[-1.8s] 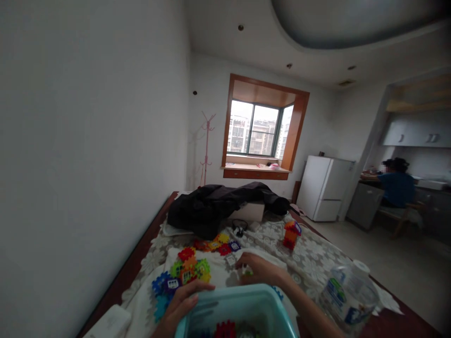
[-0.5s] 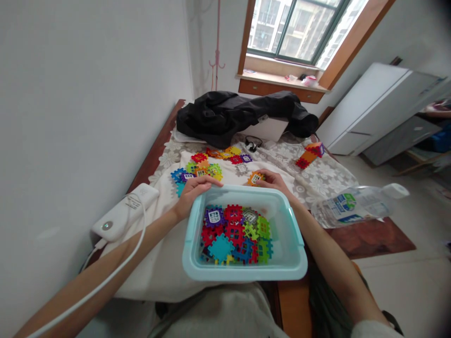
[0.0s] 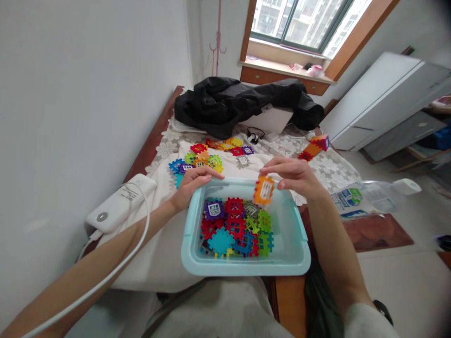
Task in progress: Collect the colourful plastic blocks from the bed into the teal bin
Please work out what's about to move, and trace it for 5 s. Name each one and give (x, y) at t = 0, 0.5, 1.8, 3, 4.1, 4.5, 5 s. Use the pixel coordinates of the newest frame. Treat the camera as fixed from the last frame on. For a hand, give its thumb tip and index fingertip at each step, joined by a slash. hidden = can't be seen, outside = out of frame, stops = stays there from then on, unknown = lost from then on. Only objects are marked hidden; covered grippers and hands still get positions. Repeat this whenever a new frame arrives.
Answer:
teal plastic bin: (245, 228) (245, 228) (244, 231) (229, 245) (244, 242) (246, 241) (251, 239)
orange block with white window: (264, 191) (243, 258) stops
bunch of orange and red blocks: hidden hidden (287, 154) (226, 238) stops
blue plastic block: hidden hidden (280, 182) (270, 183) (247, 191) hidden hidden
left hand: (212, 177)/(221, 179) (212, 178)/(221, 179) (210, 181)/(219, 182) (217, 219)/(223, 211) (218, 213)/(228, 207) (218, 212)/(228, 208) (215, 209)/(225, 205)
right hand: (278, 178)/(266, 167) (266, 197)/(262, 194) (285, 153)/(288, 143) (263, 185)/(264, 181) (246, 200)/(236, 192) (231, 196)/(222, 190) (215, 194)/(211, 185)

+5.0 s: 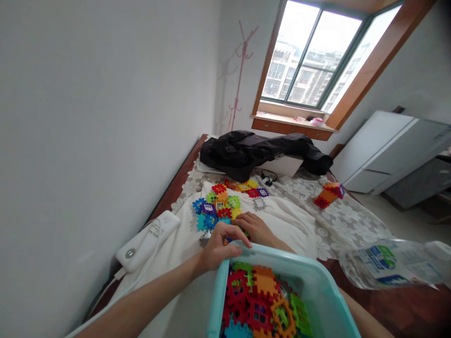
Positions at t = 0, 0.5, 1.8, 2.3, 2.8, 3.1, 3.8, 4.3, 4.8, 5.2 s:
teal plastic bin: (280, 299) (277, 299) (287, 297) (288, 298) (287, 299) (288, 301) (286, 307) (288, 306) (286, 303) (279, 286)
red square block: hidden hidden hidden (259, 197) (247, 197) (247, 197) (247, 197) (248, 194) stops
green window block: hidden (255, 204) (257, 191) (259, 198) (261, 198) (279, 182) (279, 272) stops
green window block: hidden hidden hidden hidden (256, 206) (272, 198) (246, 278) stops
purple window block with red block: (258, 192) (258, 192) hidden hidden hidden (280, 199) (300, 326) (300, 326) (300, 326) hidden
left hand: (240, 255)/(250, 251) (243, 247)/(247, 249) (239, 235)/(242, 236) (239, 235)/(241, 235) (239, 235)/(241, 235) (240, 235)/(242, 236) (240, 236)/(243, 237) (239, 235)/(243, 236) (238, 235)/(242, 236) (235, 234)/(236, 234)
right hand: (234, 236)/(231, 226) (252, 206)/(250, 199) (252, 192)/(256, 185) (251, 198)/(255, 193) (254, 195)/(263, 200) (274, 179)/(279, 192) (254, 191)/(250, 186) (245, 198)/(247, 187) (247, 193)/(250, 187) (248, 193)/(248, 189)

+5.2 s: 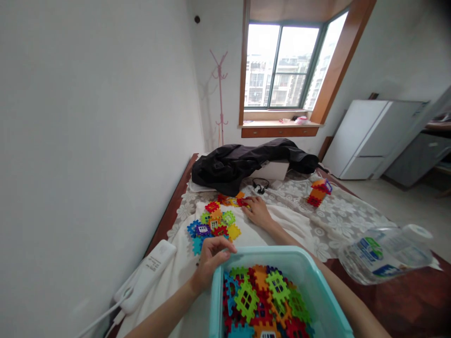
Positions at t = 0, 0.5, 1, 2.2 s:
teal plastic bin: (276, 300) (267, 277) (263, 273) (265, 280)
red square block: (242, 203) (248, 205) (244, 202) (251, 215)
right hand: (243, 206)/(242, 202) (244, 206)/(246, 203) (242, 204)/(238, 201) (246, 217)/(247, 212)

